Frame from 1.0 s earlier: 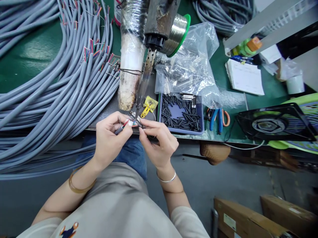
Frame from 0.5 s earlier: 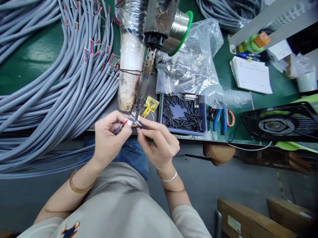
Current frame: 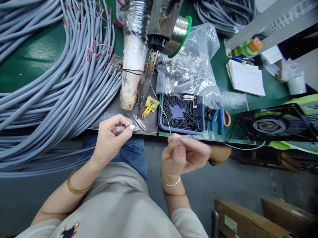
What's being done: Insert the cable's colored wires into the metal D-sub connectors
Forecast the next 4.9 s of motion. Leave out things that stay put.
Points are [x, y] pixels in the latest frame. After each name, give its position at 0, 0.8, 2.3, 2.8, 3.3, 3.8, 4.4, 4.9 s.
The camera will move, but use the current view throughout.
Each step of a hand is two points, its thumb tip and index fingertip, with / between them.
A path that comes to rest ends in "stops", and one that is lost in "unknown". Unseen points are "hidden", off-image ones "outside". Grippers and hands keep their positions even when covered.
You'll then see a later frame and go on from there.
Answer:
metal D-sub connector: [139, 123] [138, 120] [138, 122] [136, 119] [137, 117] [137, 119] [138, 119] [135, 129]
thin silver solder wire strand: [165, 118] [156, 115] [156, 117] [155, 116] [154, 115] [156, 116] [154, 115] [152, 116]
left hand: [135, 126]/[132, 130] [136, 122]/[133, 125] [138, 130]/[130, 131] [133, 123]/[128, 124] [133, 120]/[130, 124] [135, 122]/[130, 126] [135, 122]/[131, 126] [133, 134]/[133, 129]
right hand: [176, 142]/[173, 134] [143, 129]/[143, 133] [144, 132]/[144, 135] [142, 130]/[142, 136] [141, 128]/[141, 133] [141, 128]/[141, 135] [140, 129]/[139, 136] [142, 131]/[143, 136]

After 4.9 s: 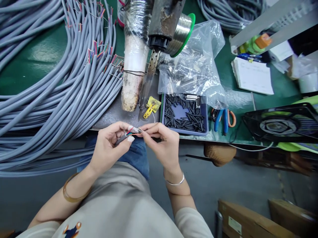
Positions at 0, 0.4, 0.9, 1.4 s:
metal D-sub connector: [136, 130] [133, 127] [135, 122] [137, 119]
gray cable with colored wires: [122, 138] [117, 140] [121, 136] [122, 131]
left hand: [135, 136]/[134, 130] [130, 135]/[130, 135] [132, 131]/[132, 131] [132, 127]/[134, 126]
right hand: [143, 132]/[144, 138] [163, 136]/[168, 131] [141, 133]/[141, 137] [144, 128]/[145, 132]

